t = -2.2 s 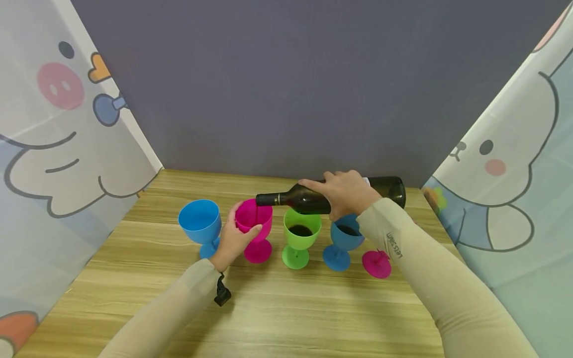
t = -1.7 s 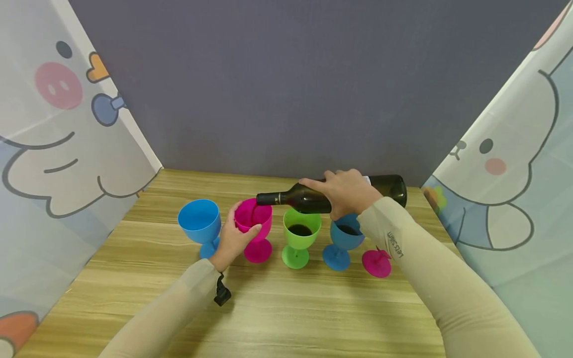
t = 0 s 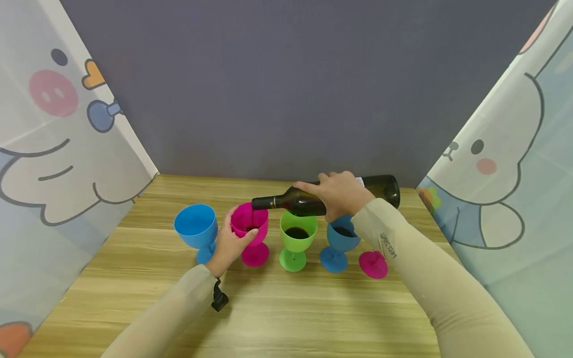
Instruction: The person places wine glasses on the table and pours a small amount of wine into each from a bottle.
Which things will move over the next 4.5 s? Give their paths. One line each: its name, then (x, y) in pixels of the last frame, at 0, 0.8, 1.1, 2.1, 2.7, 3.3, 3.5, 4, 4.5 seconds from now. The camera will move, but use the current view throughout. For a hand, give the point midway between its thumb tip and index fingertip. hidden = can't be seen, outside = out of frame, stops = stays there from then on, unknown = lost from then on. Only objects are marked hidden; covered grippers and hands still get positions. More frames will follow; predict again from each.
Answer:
dark green wine bottle: (333, 196) (333, 196) (333, 196) (333, 197) (331, 199) (322, 200) (318, 200) (312, 201) (307, 201)
left hand: (244, 220) (244, 220) (243, 221) (245, 223) (236, 234) (231, 247) (228, 248) (210, 251) (194, 245)
right hand: (309, 203) (310, 204) (310, 203) (310, 204) (309, 204) (304, 202) (300, 203) (292, 204) (288, 204)

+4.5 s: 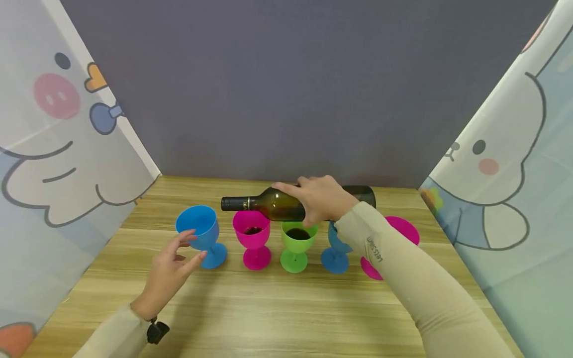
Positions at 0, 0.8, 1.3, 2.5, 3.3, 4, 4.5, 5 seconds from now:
dark green wine bottle: (305, 203) (285, 202) (277, 199) (276, 197) stops
left hand: (193, 247) (151, 224) (162, 223) (186, 221) stops
right hand: (287, 206) (268, 204) (260, 202) (257, 201) (252, 203) stops

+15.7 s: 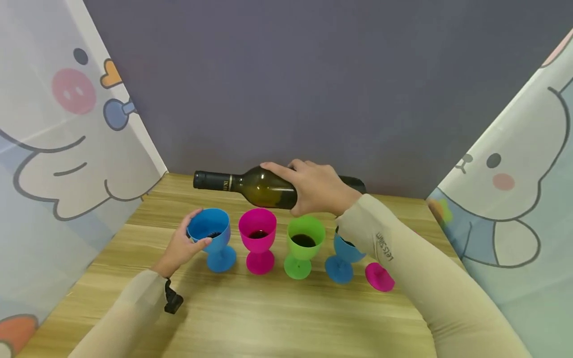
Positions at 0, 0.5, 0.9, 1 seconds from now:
dark green wine bottle: (286, 189) (314, 188) (335, 195) (342, 195)
right hand: (275, 192) (302, 185) (326, 191) (333, 191)

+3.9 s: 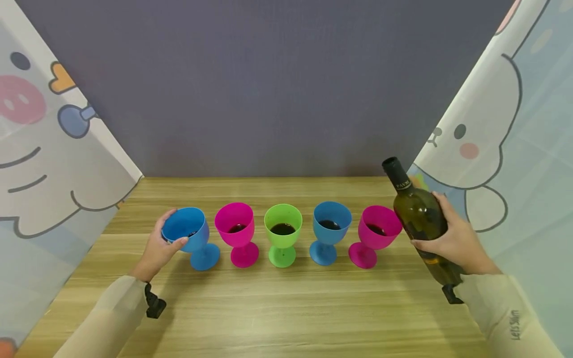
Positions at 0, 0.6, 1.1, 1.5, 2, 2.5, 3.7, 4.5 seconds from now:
right hand: (429, 219) (433, 221) (442, 223) stops

